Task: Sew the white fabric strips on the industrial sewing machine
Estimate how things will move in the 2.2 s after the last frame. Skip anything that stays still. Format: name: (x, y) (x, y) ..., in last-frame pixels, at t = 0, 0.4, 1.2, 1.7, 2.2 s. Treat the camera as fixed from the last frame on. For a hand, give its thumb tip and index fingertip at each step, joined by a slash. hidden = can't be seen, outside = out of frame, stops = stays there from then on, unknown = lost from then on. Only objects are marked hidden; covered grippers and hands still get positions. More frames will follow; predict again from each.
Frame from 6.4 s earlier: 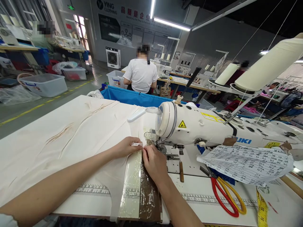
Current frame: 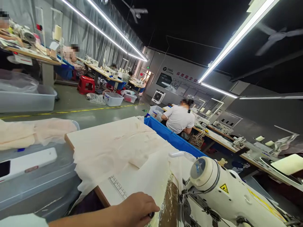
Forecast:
metal bobbin case: (151, 214) (153, 199) outside (156, 226) outside
left hand: (148, 220)/(159, 214) (152, 204)/(158, 199) (157, 216)/outside outside/(163, 225) outside

